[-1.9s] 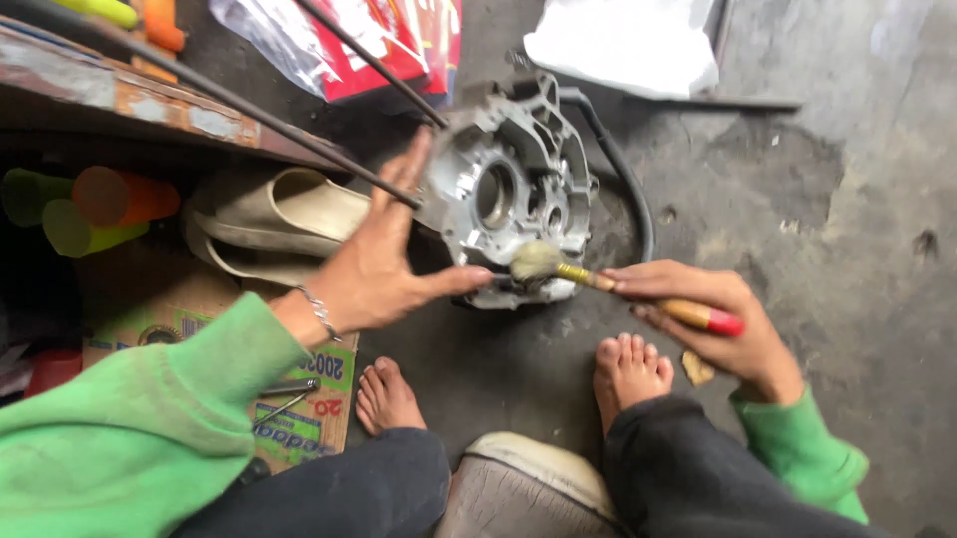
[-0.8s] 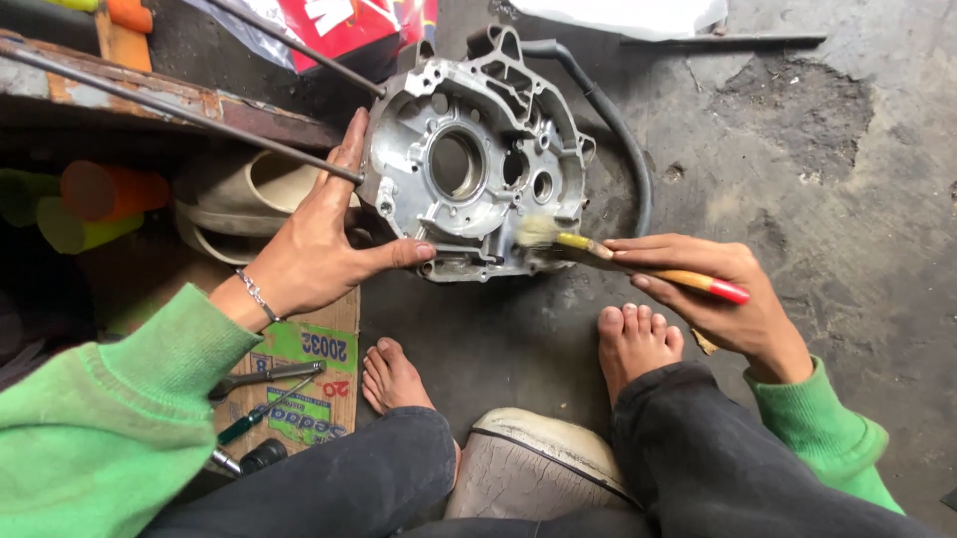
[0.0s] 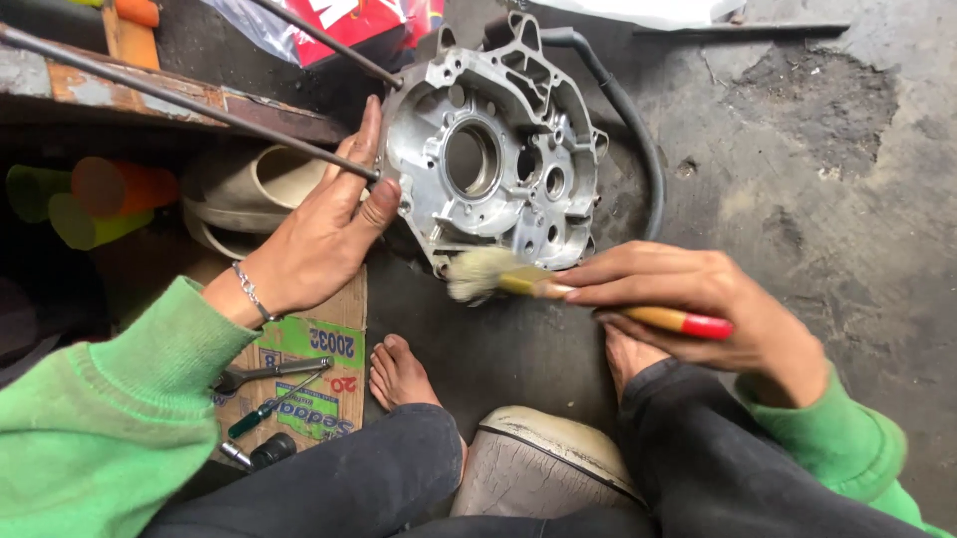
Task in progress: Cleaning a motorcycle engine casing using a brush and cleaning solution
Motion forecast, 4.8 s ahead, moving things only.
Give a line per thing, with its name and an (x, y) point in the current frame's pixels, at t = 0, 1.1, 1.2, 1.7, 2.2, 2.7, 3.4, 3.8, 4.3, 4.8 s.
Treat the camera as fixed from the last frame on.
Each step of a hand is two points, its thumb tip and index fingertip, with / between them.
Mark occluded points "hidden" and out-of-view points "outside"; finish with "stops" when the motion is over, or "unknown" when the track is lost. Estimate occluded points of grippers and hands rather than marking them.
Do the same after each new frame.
silver engine casing with long studs and hose: (490, 155) (501, 155) (503, 152) (518, 154) (522, 155) (522, 151) (526, 149) stops
wooden paintbrush with red tip: (589, 296) (667, 243) (695, 232) (652, 214) (648, 196) (663, 203) (663, 180) (638, 172) (635, 192) (628, 169)
left hand: (391, 187)/(375, 100) (412, 182)/(383, 103) (417, 181)/(388, 99) (457, 191)/(414, 91) (489, 217)/(418, 101) (497, 221)/(419, 99) (479, 222)/(409, 101) (488, 228)/(410, 106) (499, 233)/(421, 107) (508, 234)/(426, 108)
right hand: (606, 326)/(570, 300) (666, 259)/(642, 241) (695, 244)/(681, 218) (657, 245)/(640, 223) (635, 184)/(630, 183) (648, 191)/(638, 183) (656, 197)/(648, 173) (631, 193)/(622, 166) (622, 214)/(613, 180) (623, 191)/(611, 156)

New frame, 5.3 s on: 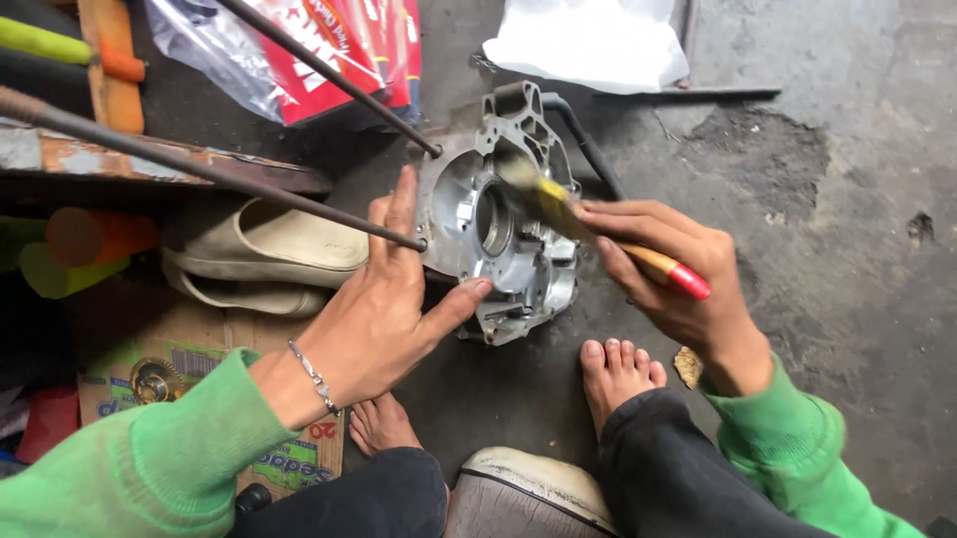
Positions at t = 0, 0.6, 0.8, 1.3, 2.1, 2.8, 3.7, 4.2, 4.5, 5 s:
silver engine casing with long studs and hose: (498, 214) (488, 214) (483, 213) (475, 212) (472, 216) (471, 215) (475, 215) stops
wooden paintbrush with red tip: (603, 229) (609, 236) (590, 230) (598, 260) (626, 247) (570, 235) (595, 235) (618, 273) (624, 229) (600, 285)
left hand: (482, 294)/(409, 188) (475, 284)/(397, 171) (473, 279)/(409, 179) (468, 276)/(397, 177) (462, 279)/(393, 176) (453, 279)/(383, 183) (470, 283)/(394, 178) (473, 285)/(396, 180) (467, 282)/(393, 178) (473, 286)/(399, 190)
right hand: (597, 243)/(583, 220) (614, 250)/(600, 230) (589, 242)/(575, 220) (603, 270)/(586, 252) (635, 232)/(617, 227) (584, 263)/(585, 240) (598, 226)/(607, 229) (615, 256)/(621, 278) (622, 220)/(627, 220) (589, 272)/(603, 284)

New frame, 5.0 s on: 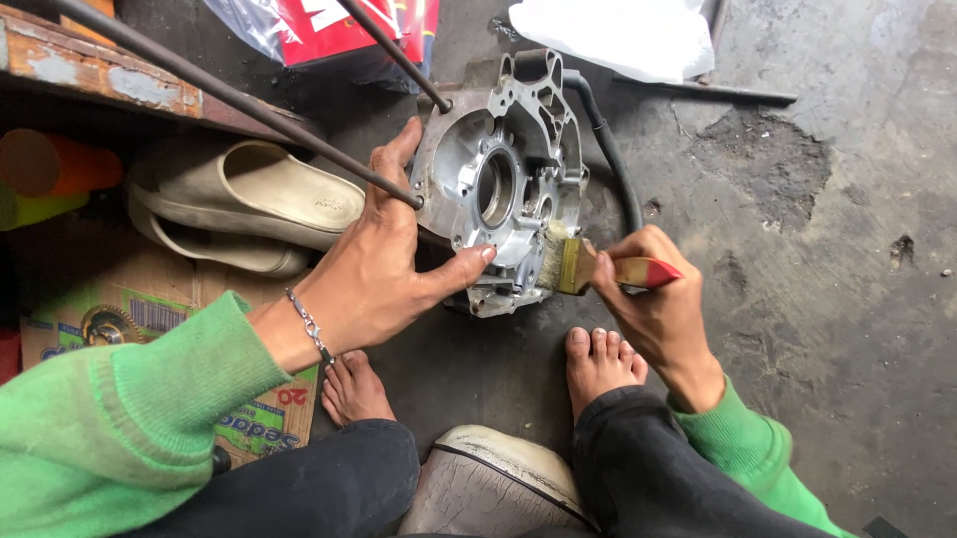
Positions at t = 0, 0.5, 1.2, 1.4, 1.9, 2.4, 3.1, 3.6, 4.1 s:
wooden paintbrush with red tip: (607, 269) (655, 253) (589, 276) (621, 275) (552, 161) (556, 161) (630, 223) (574, 323) (570, 338)
left hand: (488, 255)/(416, 145) (446, 208)/(413, 128) (422, 194)/(393, 129) (428, 197)/(403, 129) (446, 211)/(408, 128) (441, 215)/(408, 131) (448, 216)/(415, 127) (452, 214)/(411, 128) (441, 212)/(402, 124)
right hand: (597, 255)/(610, 269) (687, 246)/(679, 241) (603, 305)/(597, 288) (623, 295)/(620, 283) (527, 168)/(539, 152) (531, 151)/(540, 141) (615, 227)/(626, 214) (560, 369)/(546, 338) (580, 403)/(551, 385)

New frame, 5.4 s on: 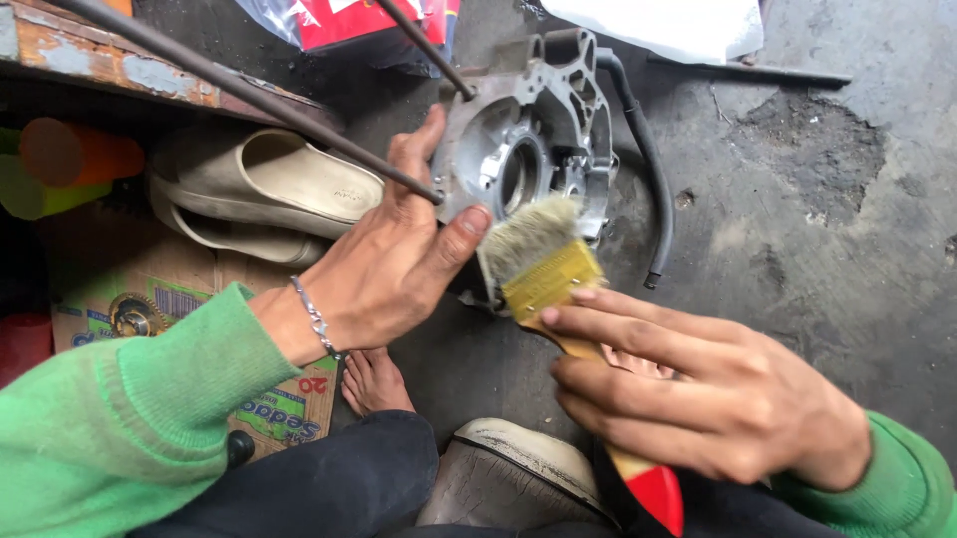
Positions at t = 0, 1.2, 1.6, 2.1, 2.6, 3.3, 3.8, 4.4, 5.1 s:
wooden paintbrush with red tip: (589, 356) (636, 327) (623, 351) (655, 305) (730, 227) (752, 273) (684, 300) (665, 280) (660, 276)
right hand: (576, 410)/(571, 402) (678, 375)/(608, 379) (630, 400)/(605, 395) (658, 354)/(632, 360) (777, 237)/(750, 249) (779, 274)/(758, 299) (663, 330)/(663, 315) (638, 306)/(648, 281) (636, 300)/(642, 286)

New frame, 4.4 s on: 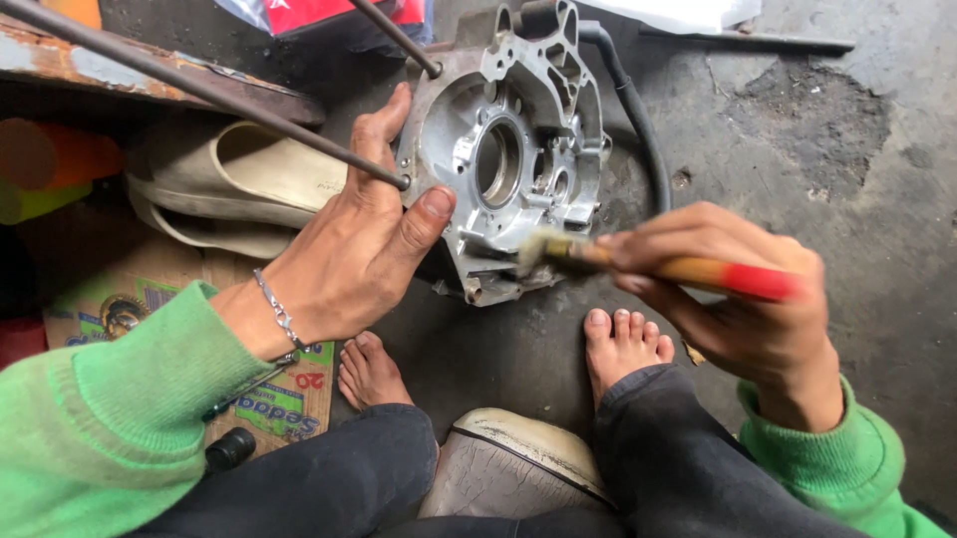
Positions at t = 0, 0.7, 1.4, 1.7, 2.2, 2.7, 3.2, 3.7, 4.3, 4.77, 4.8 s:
wooden paintbrush with red tip: (650, 266) (645, 262) (665, 263) (633, 259) (651, 271) (658, 254) (662, 241) (669, 234) (647, 200) (632, 191) (635, 195)
left hand: (444, 201)/(398, 97) (442, 196)/(396, 97) (430, 186)/(385, 96) (433, 185)/(386, 100) (434, 187)/(388, 96) (443, 191)/(393, 92) (437, 190)/(390, 97) (435, 188)/(386, 97) (452, 198)/(395, 101) (459, 201)/(398, 98) (459, 201)/(399, 98)
right hand: (623, 294)/(632, 267) (621, 288)/(627, 273) (658, 281)/(655, 270) (630, 280)/(623, 261) (640, 285)/(638, 285) (652, 263)/(649, 271) (655, 247)/(659, 249) (673, 235)/(675, 236) (633, 170)/(648, 185) (623, 162)/(634, 191) (625, 165)/(634, 194)

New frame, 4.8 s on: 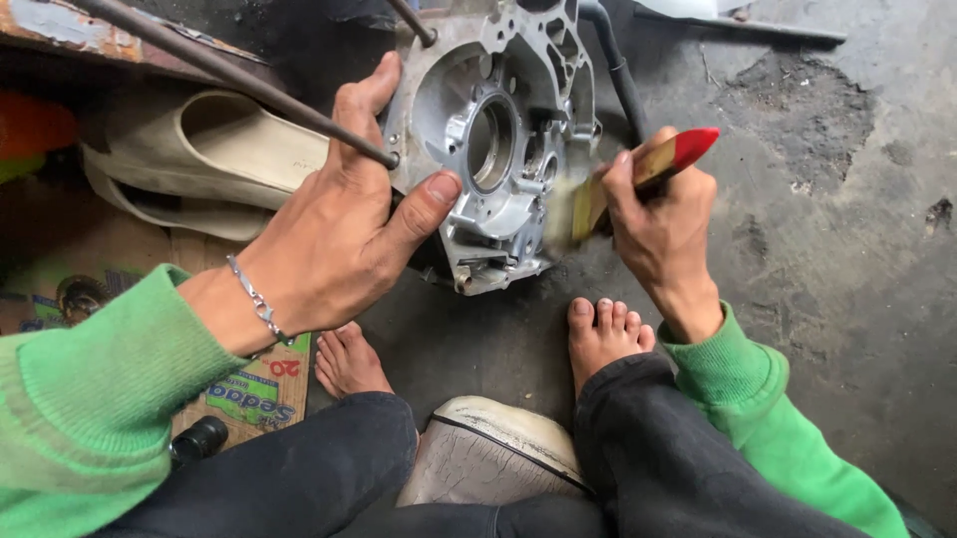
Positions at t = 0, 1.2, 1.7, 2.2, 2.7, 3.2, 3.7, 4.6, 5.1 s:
wooden paintbrush with red tip: (628, 181) (702, 245) (651, 278) (649, 273) (656, 260) (661, 240) (673, 232) (619, 207) (604, 273)
left hand: (451, 180)/(385, 66) (445, 179)/(382, 61) (437, 171)/(380, 68) (424, 162)/(367, 64) (429, 173)/(367, 74) (437, 175)/(373, 74) (442, 175)/(375, 75) (462, 195)/(391, 72) (463, 193)/(387, 79)
right hand: (619, 150)/(627, 180) (693, 236)/(691, 225) (636, 297)/(621, 278) (637, 291)/(620, 270) (643, 272)/(630, 263) (649, 247)/(639, 240) (658, 242)/(649, 233) (598, 201)/(607, 195) (584, 262)/(594, 260)

